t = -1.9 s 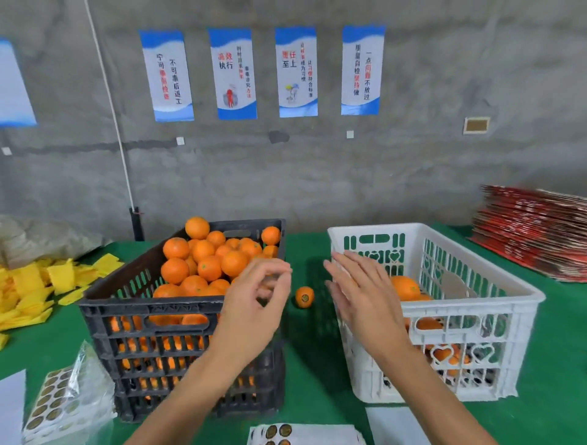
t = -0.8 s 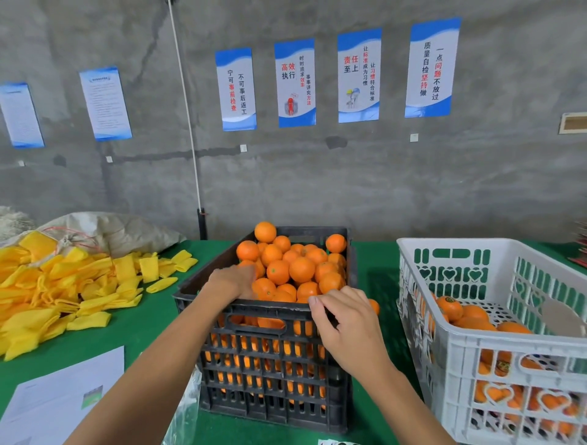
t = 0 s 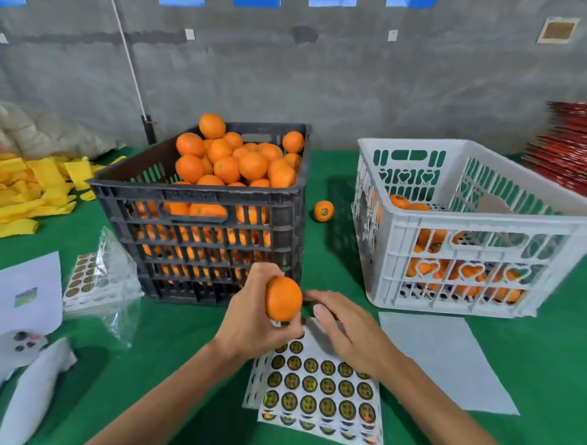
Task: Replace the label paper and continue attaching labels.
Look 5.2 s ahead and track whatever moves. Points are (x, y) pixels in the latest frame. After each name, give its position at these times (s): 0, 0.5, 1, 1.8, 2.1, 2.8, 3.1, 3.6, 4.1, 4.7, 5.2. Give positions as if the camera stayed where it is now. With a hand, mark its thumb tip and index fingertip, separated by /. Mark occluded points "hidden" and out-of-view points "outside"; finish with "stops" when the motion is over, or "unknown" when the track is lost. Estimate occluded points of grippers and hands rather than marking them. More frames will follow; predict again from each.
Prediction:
orange: (283, 298) (273, 313) (273, 311) (281, 321) (281, 321) (283, 325) stops
partly used sheet of round holographic stickers: (319, 372) (312, 357) (312, 359) (318, 365) (319, 369) (315, 370) stops
left hand: (301, 317)/(285, 274) (293, 324)/(272, 283) (292, 320)/(271, 283) (299, 335)/(282, 290) (299, 337)/(284, 291) (300, 341)/(285, 292) (301, 344)/(289, 295) stops
right hand: (312, 309)/(304, 290) (296, 344)/(297, 321) (293, 340)/(295, 310) (297, 336)/(301, 322) (297, 341)/(301, 324) (304, 345)/(298, 319) (311, 341)/(303, 324) (309, 345)/(302, 327) (309, 334)/(304, 331) (312, 337)/(304, 327) (317, 323)/(311, 326)

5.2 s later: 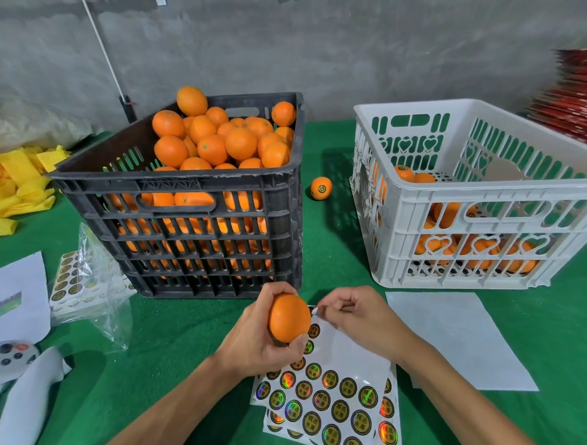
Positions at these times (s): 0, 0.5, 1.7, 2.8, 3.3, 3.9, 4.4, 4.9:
orange: (289, 317) (302, 301) hidden hidden hidden hidden hidden hidden
orange: hidden hidden hidden (298, 259) (288, 301) stops
left hand: (307, 337)/(292, 286) (327, 321)/(307, 271) (233, 170)/(213, 156) (308, 280)/(295, 226) (307, 317)/(288, 274) (309, 325)/(295, 278) (308, 325)/(295, 278) (306, 321)/(290, 275)
right hand: (322, 310)/(316, 314) (321, 287)/(311, 286) (275, 158)/(269, 136) (283, 293)/(301, 223) (308, 371)/(295, 315) (310, 333)/(304, 328) (310, 329)/(310, 339) (303, 346)/(300, 317)

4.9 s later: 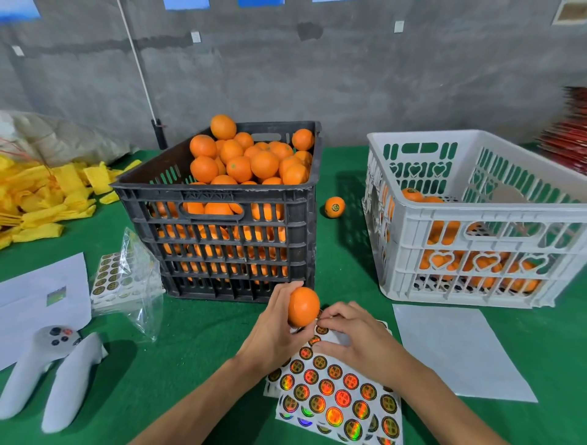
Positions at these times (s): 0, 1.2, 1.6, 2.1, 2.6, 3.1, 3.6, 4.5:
orange: (303, 306) (427, 162) hidden hidden hidden hidden hidden hidden
orange: hidden hidden hidden hidden (257, 130) (320, 231) (310, 307) (303, 307)
partly used sheet of round holographic stickers: (332, 369) (330, 313) (330, 313) (330, 313) (330, 313) (330, 313) (330, 313) (341, 364)
left hand: (317, 324)/(304, 282) (411, 191)/(429, 133) (294, 143)/(287, 133) (242, 212)/(250, 196) (263, 155)/(265, 128) (334, 260)/(307, 210) (320, 324)/(309, 284) (323, 324)/(300, 283)
right hand: (313, 346)/(312, 320) (419, 168)/(439, 141) (349, 149)/(346, 127) (282, 148)/(294, 124) (275, 148)/(298, 121) (307, 245)/(330, 198) (325, 342)/(324, 303) (331, 331)/(329, 321)

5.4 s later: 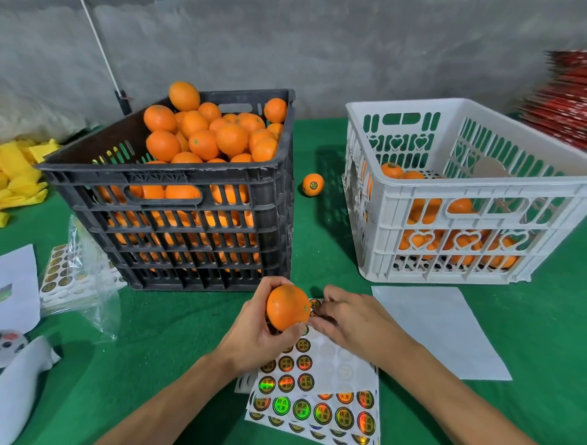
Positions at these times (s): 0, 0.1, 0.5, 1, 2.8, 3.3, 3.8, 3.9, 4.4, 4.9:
orange: hidden hidden hidden hidden hidden hidden hidden hidden (287, 147) (294, 288)
partly used sheet of round holographic stickers: (318, 353) (317, 353) (319, 365) (242, 307) stops
left hand: (303, 323)/(286, 278) (303, 321)/(286, 279) (301, 318)/(285, 278) (301, 318)/(285, 280) (232, 137)/(209, 116) unknown
right hand: (308, 318)/(317, 313) (308, 317)/(318, 314) (311, 316)/(327, 323) (323, 295)/(332, 309) (251, 129)/(248, 136) (220, 141)/(248, 177) (222, 142)/(249, 179) (224, 142)/(249, 178) (273, 150)/(295, 106) (323, 294)/(313, 286)

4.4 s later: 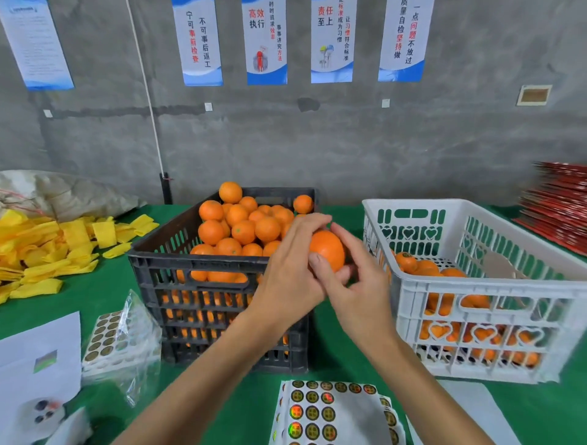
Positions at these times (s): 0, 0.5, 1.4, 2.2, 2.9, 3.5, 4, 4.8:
orange: (325, 251) (321, 373) (322, 384) (318, 378) hidden hidden hidden hidden
partly used sheet of round holographic stickers: (336, 419) (336, 419) (356, 430) (332, 398) stops
left hand: (347, 268)/(329, 220) (346, 384)/(324, 343) (327, 365)/(322, 355) (321, 351)/(324, 365) (373, 212)/(375, 204) (235, 259)/(225, 247) unknown
right hand: (316, 256)/(331, 223) (349, 382)/(337, 372) (340, 389)/(339, 392) (322, 411)/(328, 362) (406, 252)/(415, 231) (279, 225)/(274, 218) (288, 227)/(277, 234) (317, 228)/(318, 203)

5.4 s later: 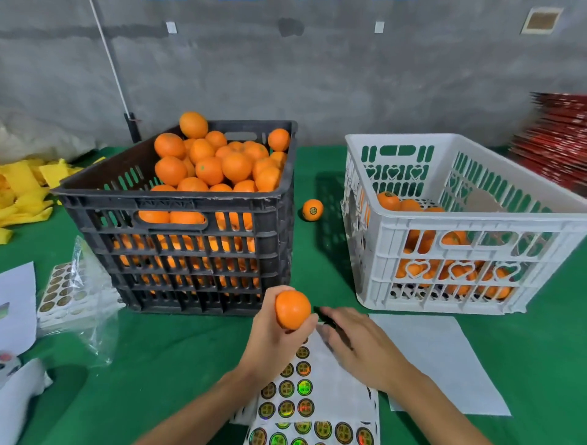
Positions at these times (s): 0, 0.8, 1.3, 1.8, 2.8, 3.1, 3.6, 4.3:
orange: (292, 309) (298, 314) (307, 317) (334, 236) hidden hidden hidden hidden
partly used sheet of round holographic stickers: (316, 376) (316, 371) (306, 324) stops
left hand: (319, 318)/(296, 287) (323, 321)/(299, 293) (332, 330)/(311, 299) (340, 259)/(337, 211) (273, 183)/(277, 165) (275, 177)/(275, 157) (274, 176)/(275, 158) (262, 200)/(264, 180)
right hand: (321, 325)/(319, 309) (323, 326)/(324, 322) (334, 303)/(329, 304) (335, 256)/(351, 223) (303, 155)/(309, 136) (304, 171)/(309, 154) (310, 156)/(323, 142) (302, 175)/(315, 159)

